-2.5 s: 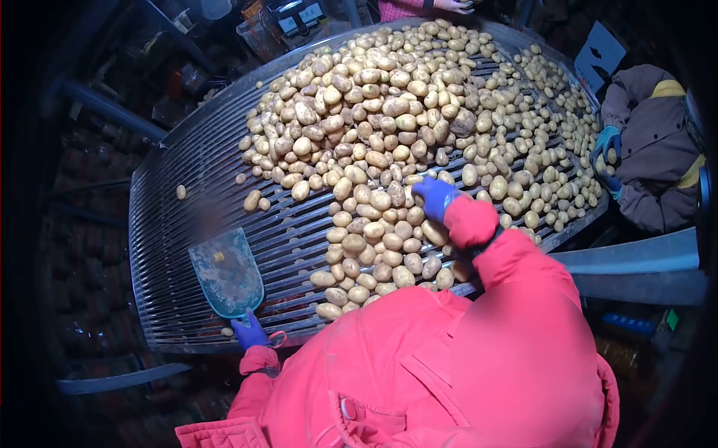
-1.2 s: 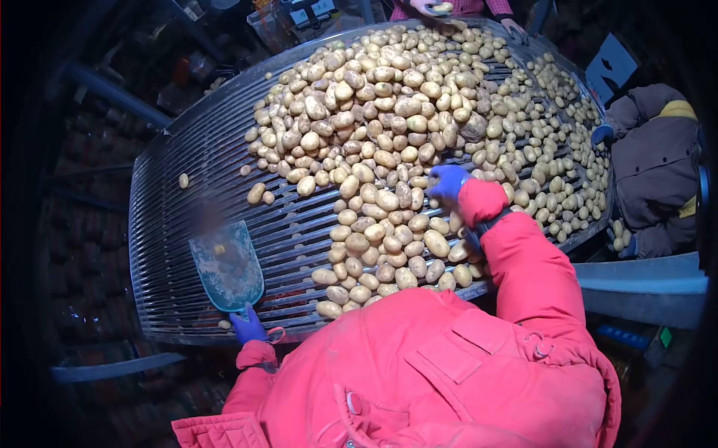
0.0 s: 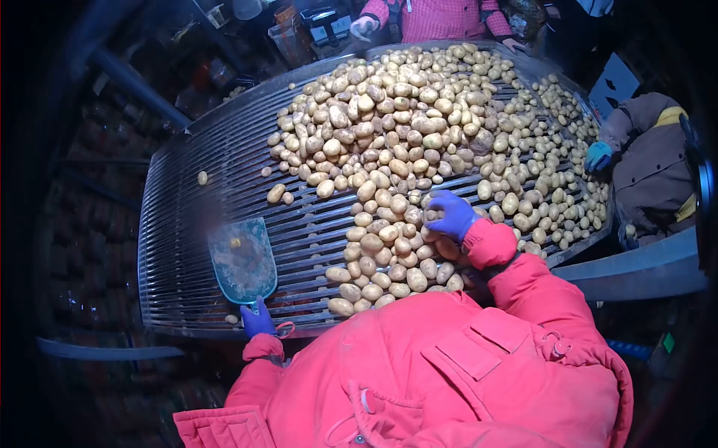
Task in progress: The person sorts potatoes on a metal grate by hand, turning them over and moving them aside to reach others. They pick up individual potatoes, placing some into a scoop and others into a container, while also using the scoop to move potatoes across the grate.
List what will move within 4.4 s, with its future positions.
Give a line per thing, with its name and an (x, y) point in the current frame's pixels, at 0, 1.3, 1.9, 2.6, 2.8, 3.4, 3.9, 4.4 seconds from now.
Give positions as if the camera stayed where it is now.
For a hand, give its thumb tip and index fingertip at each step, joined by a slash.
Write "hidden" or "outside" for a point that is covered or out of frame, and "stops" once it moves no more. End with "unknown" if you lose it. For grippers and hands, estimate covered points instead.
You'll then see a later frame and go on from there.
right hand: (428, 226)/(431, 207) (493, 358)/(495, 355) (490, 239)/(490, 226) (497, 147)/(498, 145) (482, 141)/(492, 132) (476, 148)/(483, 138) (449, 178)/(456, 170) (435, 214)/(438, 186)

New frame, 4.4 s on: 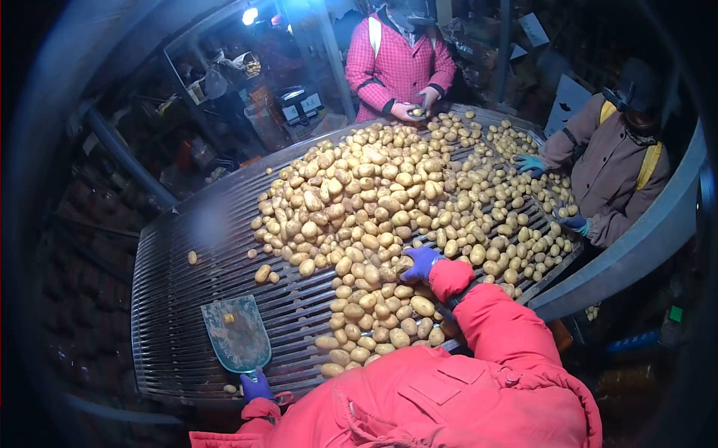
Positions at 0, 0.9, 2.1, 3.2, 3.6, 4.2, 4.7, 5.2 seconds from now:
handful of greenish potatoes: hidden hidden hidden (428, 242) (426, 246) (423, 251) (420, 255) (424, 260)
right hand: (405, 278)/(406, 252) (493, 417)/(495, 413) (473, 219)/(477, 214) (422, 228)/(419, 229) (399, 223)/(403, 214) (398, 233)/(403, 222) (412, 251)/(414, 248) (413, 251)/(412, 252)

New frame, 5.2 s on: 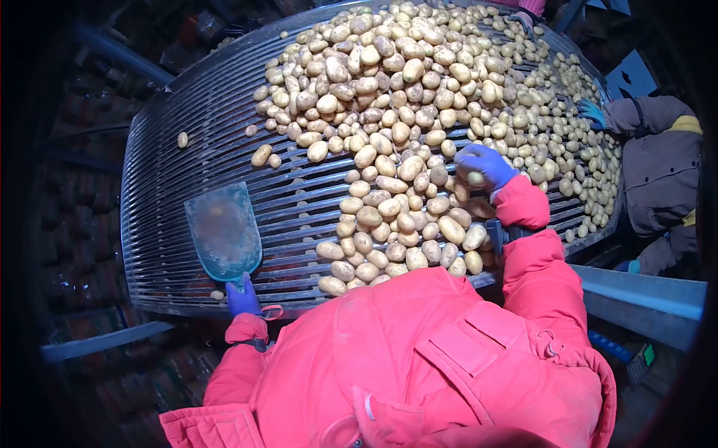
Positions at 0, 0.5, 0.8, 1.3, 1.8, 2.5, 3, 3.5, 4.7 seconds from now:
handful of greenish potatoes: (472, 177) (498, 257) (505, 288) (514, 341) (505, 333) hidden hidden hidden hidden
right hand: (462, 162)/(459, 163) (432, 205)/(430, 175) (438, 213)/(436, 189) (516, 339)/(506, 339) (509, 323)/(502, 324) (367, 224)/(357, 212) (460, 205)/(457, 191) (503, 163)/(512, 156) (397, 215)/(394, 201)

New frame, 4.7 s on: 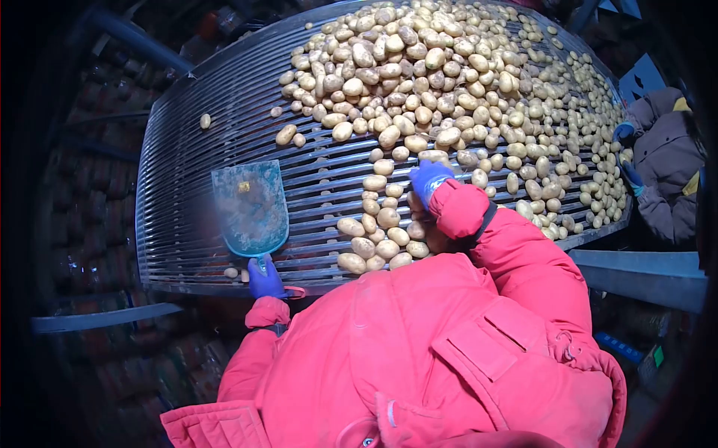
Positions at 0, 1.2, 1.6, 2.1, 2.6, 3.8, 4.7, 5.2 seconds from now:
handful of brownish potatoes: (433, 159) (442, 182) (449, 183) hidden hidden hidden hidden hidden
right hand: (420, 191)/(416, 179) (452, 165)/(427, 166) (467, 156)/(433, 156) (367, 220)/(367, 209) (400, 229)/(400, 217) (488, 349)/(488, 347) (425, 157)/(430, 132) (530, 147)/(535, 133)

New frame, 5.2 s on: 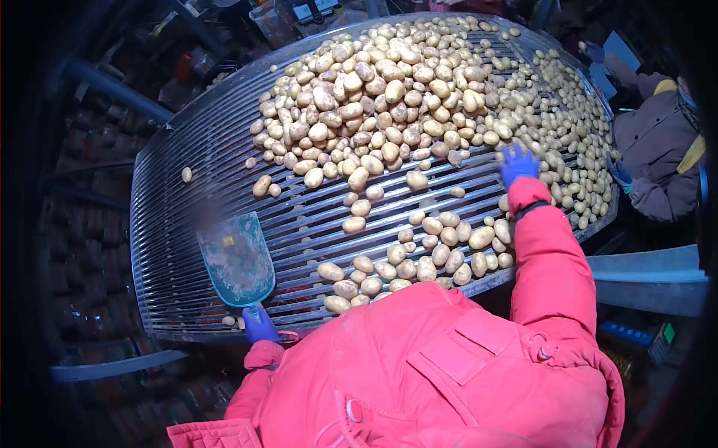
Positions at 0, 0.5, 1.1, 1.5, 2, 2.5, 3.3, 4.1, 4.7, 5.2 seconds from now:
handful of small potatoes: hidden hidden hidden hidden (395, 127) (450, 155) (429, 162) (484, 265) (514, 338) hidden
right hand: (502, 164)/(505, 148) (452, 160)/(454, 150) (453, 156)/(456, 144) (402, 109)/(404, 96) (390, 138)/(393, 119) (451, 133)/(439, 143) (414, 183)/(413, 164) (416, 189)/(417, 173) (506, 343)/(502, 335) (486, 365)/(487, 361)

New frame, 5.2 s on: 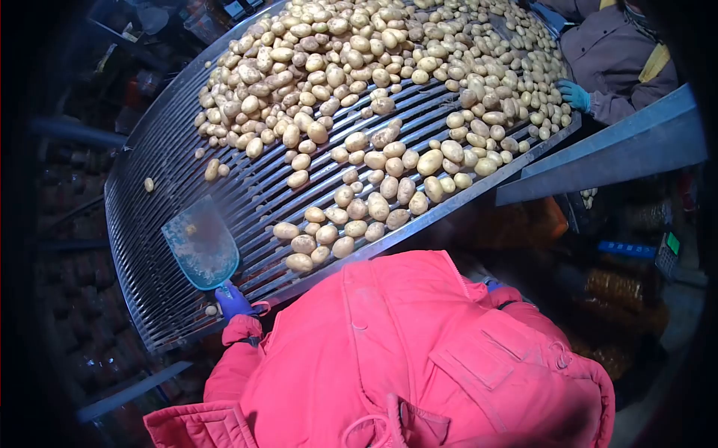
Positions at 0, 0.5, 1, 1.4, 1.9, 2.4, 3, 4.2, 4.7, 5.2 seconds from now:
right hand: (479, 302)/(479, 298) (357, 191)/(349, 175) (285, 170)/(283, 164) (328, 142)/(333, 133) (294, 94)/(300, 88) (287, 108)/(291, 94) (276, 163)/(279, 154) (316, 102)/(319, 99) (307, 100)/(304, 86) (309, 101)/(310, 88)

